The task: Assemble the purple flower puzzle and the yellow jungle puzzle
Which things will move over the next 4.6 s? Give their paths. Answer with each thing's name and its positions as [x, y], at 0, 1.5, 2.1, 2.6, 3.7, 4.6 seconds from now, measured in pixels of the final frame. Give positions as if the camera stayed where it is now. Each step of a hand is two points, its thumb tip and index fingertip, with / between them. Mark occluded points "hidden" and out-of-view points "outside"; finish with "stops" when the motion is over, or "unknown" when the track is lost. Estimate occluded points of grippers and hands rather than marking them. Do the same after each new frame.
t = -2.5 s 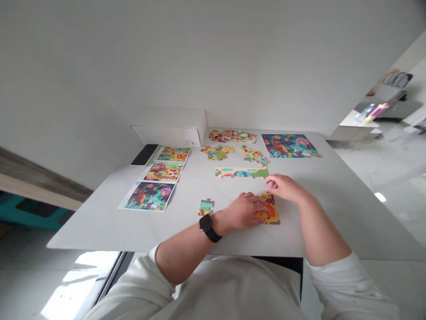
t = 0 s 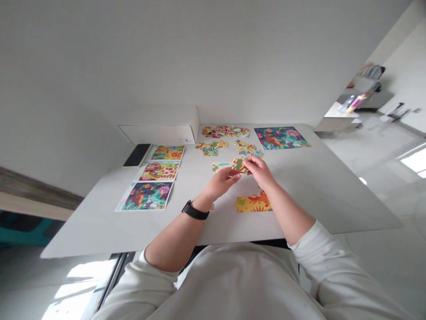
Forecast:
green and yellow jungle edge piece: [239, 165] [265, 164] [261, 175] stops
yellow and orange joined puzzle section: [255, 204] [255, 204] [255, 204] [268, 197] [266, 192] [265, 193]
left hand: [243, 175]/[238, 175] [251, 192]/[252, 184] [263, 211]/[269, 210] [263, 210]/[268, 210] [260, 203]/[267, 204] [259, 204]/[267, 204]
right hand: [241, 160]/[244, 166] [262, 165]/[265, 162] [260, 177]/[262, 173] [263, 178]/[262, 174] [262, 173]/[261, 170] [260, 176]/[255, 172]

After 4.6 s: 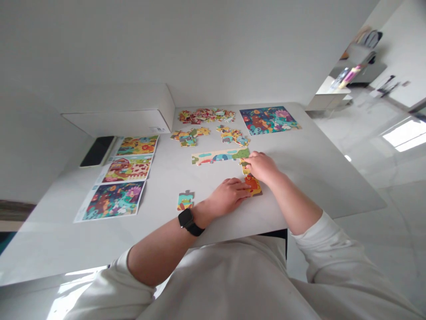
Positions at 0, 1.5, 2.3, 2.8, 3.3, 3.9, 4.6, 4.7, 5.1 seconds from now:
teal corner piece with orange plant: [186, 201] [189, 196] [192, 194] stops
blue-grey and yellow edge piece: hidden hidden hidden [183, 139] [181, 137] [183, 149] [202, 165] stops
yellow and orange joined puzzle section: [250, 186] [238, 190] stops
left hand: [245, 197]/[254, 197] [191, 202]/[193, 193] [176, 147]/[175, 142] [183, 141]/[179, 139] [181, 137]/[175, 135] [177, 145]/[171, 146] [190, 156]/[191, 156] [190, 155]/[191, 157] [200, 168]/[195, 168]
right hand: [246, 166]/[241, 161] [245, 160]/[242, 156] [246, 155]/[242, 152] [247, 152]/[243, 150] [245, 153]/[241, 151] [237, 146]/[234, 141] [204, 165]/[208, 168] stops

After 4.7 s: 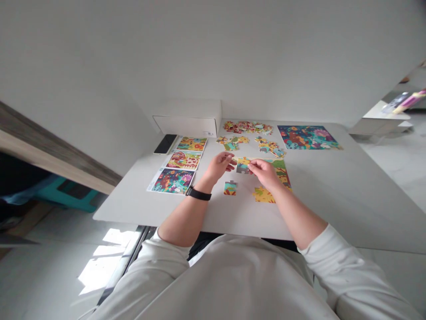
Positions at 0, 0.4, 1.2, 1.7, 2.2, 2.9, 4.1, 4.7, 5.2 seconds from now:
teal corner piece with orange plant: [230, 188] [230, 188] [230, 188] [230, 188] [230, 188] [232, 190] [221, 192] stops
blue-grey and yellow edge piece: [243, 165] [244, 166] [232, 175] [232, 176] [232, 176] [233, 179] [224, 180] stops
left hand: [236, 156]/[235, 158] [241, 167]/[237, 167] [228, 177]/[225, 178] [227, 176]/[225, 171] [230, 179]/[230, 172] [231, 180]/[229, 173] [223, 185]/[221, 173] [223, 185]/[221, 174] [216, 148]/[217, 159]
right hand: [247, 165]/[248, 169] [246, 163]/[247, 167] [251, 166]/[246, 164] [250, 167]/[245, 165] [251, 167]/[246, 165] [239, 197]/[238, 188] [251, 175]/[250, 175] [249, 176]/[248, 176] [249, 172]/[248, 170]

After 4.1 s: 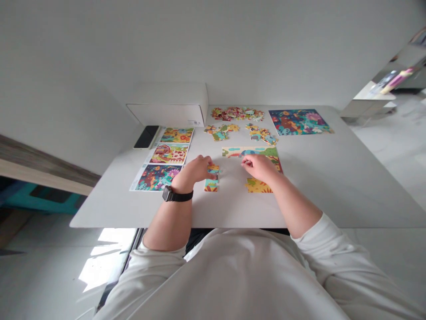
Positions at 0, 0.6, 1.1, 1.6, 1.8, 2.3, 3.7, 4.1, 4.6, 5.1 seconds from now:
green and teal edge piece: hidden hidden hidden [213, 136] [216, 136] [216, 135] [237, 155] [234, 159] [231, 158] [228, 172]
left hand: [214, 178]/[211, 165] [215, 178]/[211, 166] [203, 139]/[205, 150] [214, 138]/[210, 134] [215, 141]/[212, 135] [215, 139]/[212, 136] [228, 147]/[225, 155] [232, 156]/[225, 160] [228, 154]/[222, 159] [217, 157]/[214, 161]
right hand: [243, 165]/[241, 165] [241, 167]/[239, 167] [241, 163]/[239, 161] [241, 160]/[240, 159] [241, 160]/[239, 159] [241, 161]/[239, 160] [243, 150]/[243, 155] [239, 155]/[240, 160] [236, 167]/[232, 155] [233, 178]/[226, 173]

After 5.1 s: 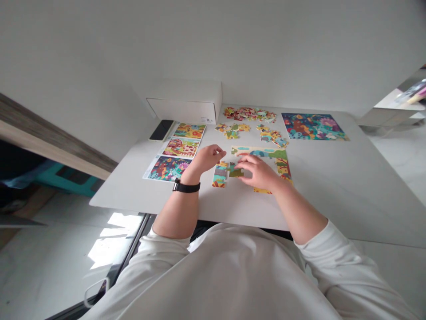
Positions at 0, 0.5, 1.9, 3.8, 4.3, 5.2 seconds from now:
green and teal edge piece: [235, 170] [232, 182] stops
yellow edge piece with brown tree trunk: hidden [221, 128] [221, 128] hidden [217, 125] [247, 145]
left hand: [226, 154]/[222, 158] [223, 176]/[220, 167] [225, 183]/[220, 167] unknown
right hand: [240, 177]/[234, 170] [235, 188]/[228, 181] [237, 188]/[231, 183] [238, 172]/[235, 171] [240, 171]/[236, 170] [248, 152]/[247, 159]

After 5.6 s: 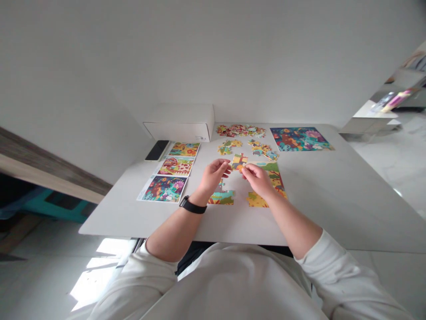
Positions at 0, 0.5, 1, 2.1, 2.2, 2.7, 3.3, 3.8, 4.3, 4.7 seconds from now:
yellow edge piece with brown tree trunk: [239, 162] [228, 167] [217, 167] [217, 172] [217, 172] [217, 174] stops
left hand: [231, 161]/[230, 164] [226, 168]/[223, 168] [214, 168]/[212, 169] [212, 174]/[212, 172] [212, 174]/[212, 171] [211, 175]/[219, 172] [215, 181]/[215, 183] [213, 151]/[214, 147] [222, 153]/[220, 150] [220, 148]/[220, 148]
right hand: [241, 168]/[243, 176] [240, 173]/[237, 173] [232, 189]/[228, 190] [221, 200]/[216, 182] [221, 200]/[216, 182] [220, 202]/[216, 183] [218, 202]/[216, 183] [219, 190]/[219, 170] [254, 158]/[248, 151] [250, 158]/[246, 153]

